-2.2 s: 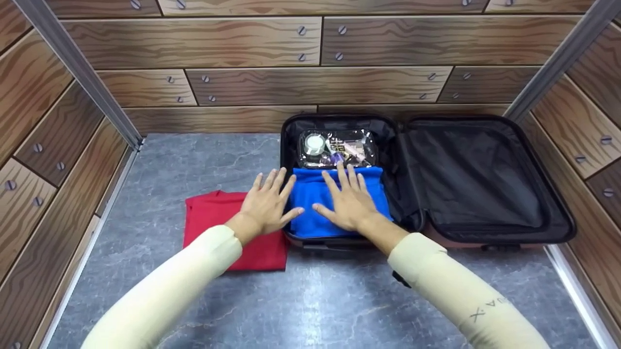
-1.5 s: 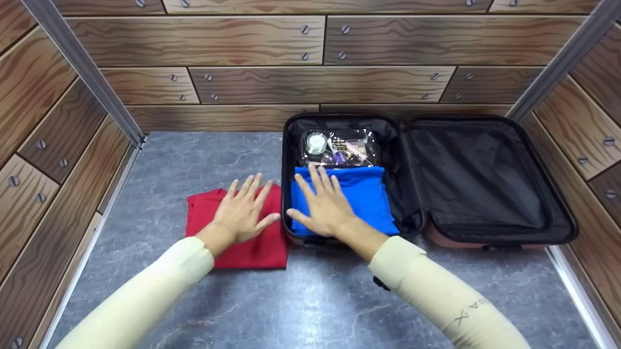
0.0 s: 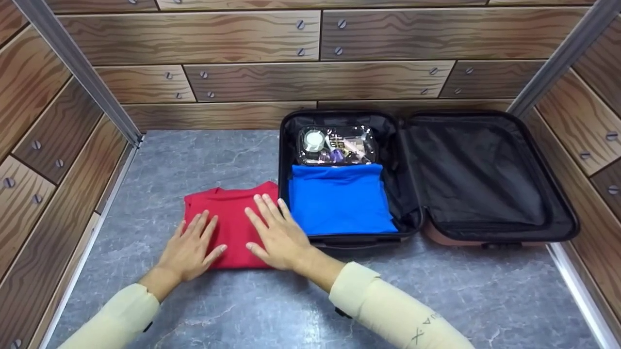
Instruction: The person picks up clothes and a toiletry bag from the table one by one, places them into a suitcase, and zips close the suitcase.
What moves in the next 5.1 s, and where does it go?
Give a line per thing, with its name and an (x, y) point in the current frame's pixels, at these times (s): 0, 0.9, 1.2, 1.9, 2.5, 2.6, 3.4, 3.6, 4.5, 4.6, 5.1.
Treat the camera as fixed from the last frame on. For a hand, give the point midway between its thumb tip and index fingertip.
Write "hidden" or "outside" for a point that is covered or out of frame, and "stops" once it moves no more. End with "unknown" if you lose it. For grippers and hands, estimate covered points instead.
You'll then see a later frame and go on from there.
red folded T-shirt: (234, 227) (234, 227) (234, 227) (234, 227) (232, 224) (232, 224) (231, 220) (230, 217) (218, 195) (219, 195) (231, 187)
left hand: (233, 236) (232, 251) (231, 252) (230, 250) (231, 250) (231, 249) (207, 243) (197, 231) (188, 187) (189, 185) (200, 170)
right hand: (258, 230) (268, 251) (268, 252) (266, 249) (269, 245) (268, 243) (267, 241) (261, 231) (265, 195) (267, 191) (279, 177)

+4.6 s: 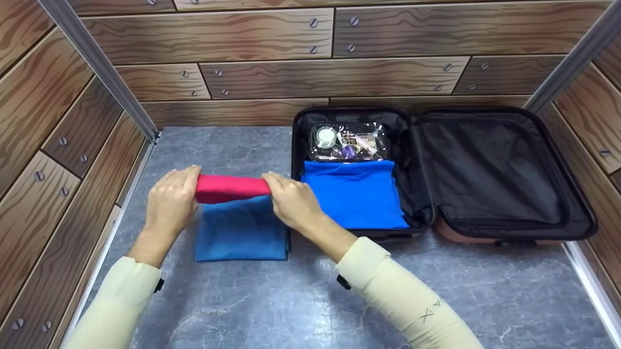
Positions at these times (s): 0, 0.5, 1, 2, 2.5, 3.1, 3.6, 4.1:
red folded T-shirt: (234, 190) (246, 182) (269, 167) (341, 162) (361, 168) (360, 166) (360, 160) (364, 142)
left hand: (206, 180) (216, 166) (238, 150) (310, 140) (327, 149) (325, 151) (325, 146) (329, 132)
right hand: (280, 187) (292, 173) (316, 159) (387, 143) (414, 147) (413, 146) (415, 142) (418, 133)

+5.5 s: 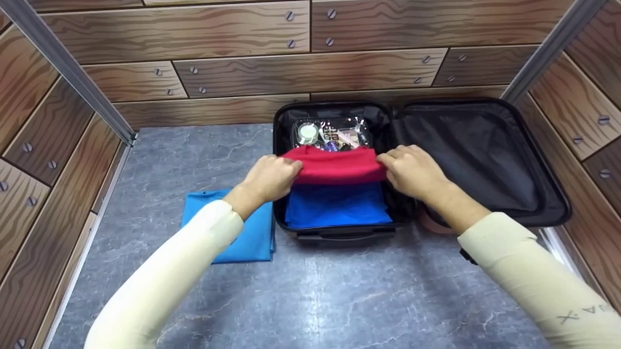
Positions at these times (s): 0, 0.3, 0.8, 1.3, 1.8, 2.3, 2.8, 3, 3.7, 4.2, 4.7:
red folded T-shirt: (335, 166) (334, 168) (333, 178) (333, 185) (335, 190) stops
left hand: (302, 178) (304, 184) (304, 203) (301, 216) (305, 221) (331, 188) (336, 192) stops
right hand: (389, 169) (391, 177) (394, 197) (392, 212) (385, 216) (357, 185) (354, 192) (355, 192) unknown

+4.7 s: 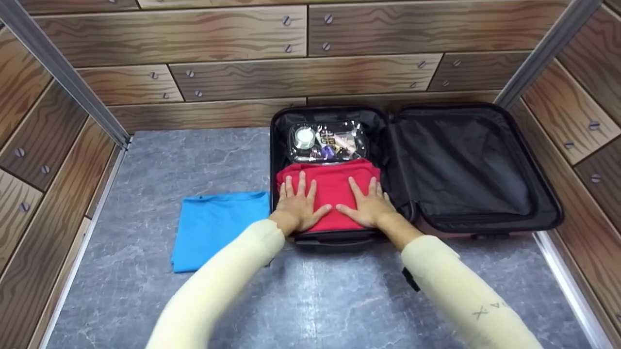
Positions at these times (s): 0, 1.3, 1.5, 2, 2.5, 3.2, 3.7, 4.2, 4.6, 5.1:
light blue folded T-shirt: (221, 229) (221, 229) (221, 229) (221, 229) (225, 229) (225, 225) (223, 226) (211, 224) (200, 220) (207, 198)
left hand: (332, 197) (243, 216) (234, 221) (217, 246) (218, 253) (228, 244) (222, 247) (194, 236) (183, 213) (187, 185)
right hand: (353, 194) (279, 212) (271, 218) (251, 249) (256, 254) (259, 245) (262, 236) (251, 241) (248, 222) (255, 196)

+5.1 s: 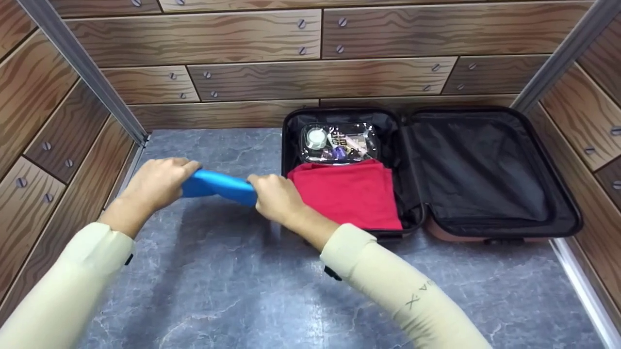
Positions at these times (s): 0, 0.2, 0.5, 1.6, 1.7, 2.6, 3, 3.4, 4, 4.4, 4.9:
light blue folded T-shirt: (220, 186) (223, 176) (227, 168) (303, 151) (314, 151) (351, 139) (350, 149) (349, 151) (349, 160) (341, 183) (344, 190)
left hand: (200, 180) (201, 170) (202, 160) (277, 140) (285, 140) (320, 138) (320, 154) (317, 156) (316, 170) (318, 209) (338, 191)
right hand: (266, 194) (269, 184) (273, 171) (348, 140) (357, 141) (397, 131) (396, 149) (395, 148) (397, 158) (394, 205) (370, 191)

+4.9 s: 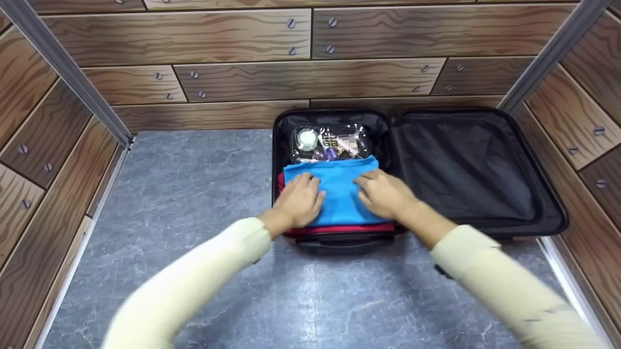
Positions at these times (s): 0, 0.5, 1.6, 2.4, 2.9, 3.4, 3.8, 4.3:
right hand: (362, 192) (350, 196) (348, 204) (347, 203) (346, 202) (399, 173) (497, 172) (554, 219)

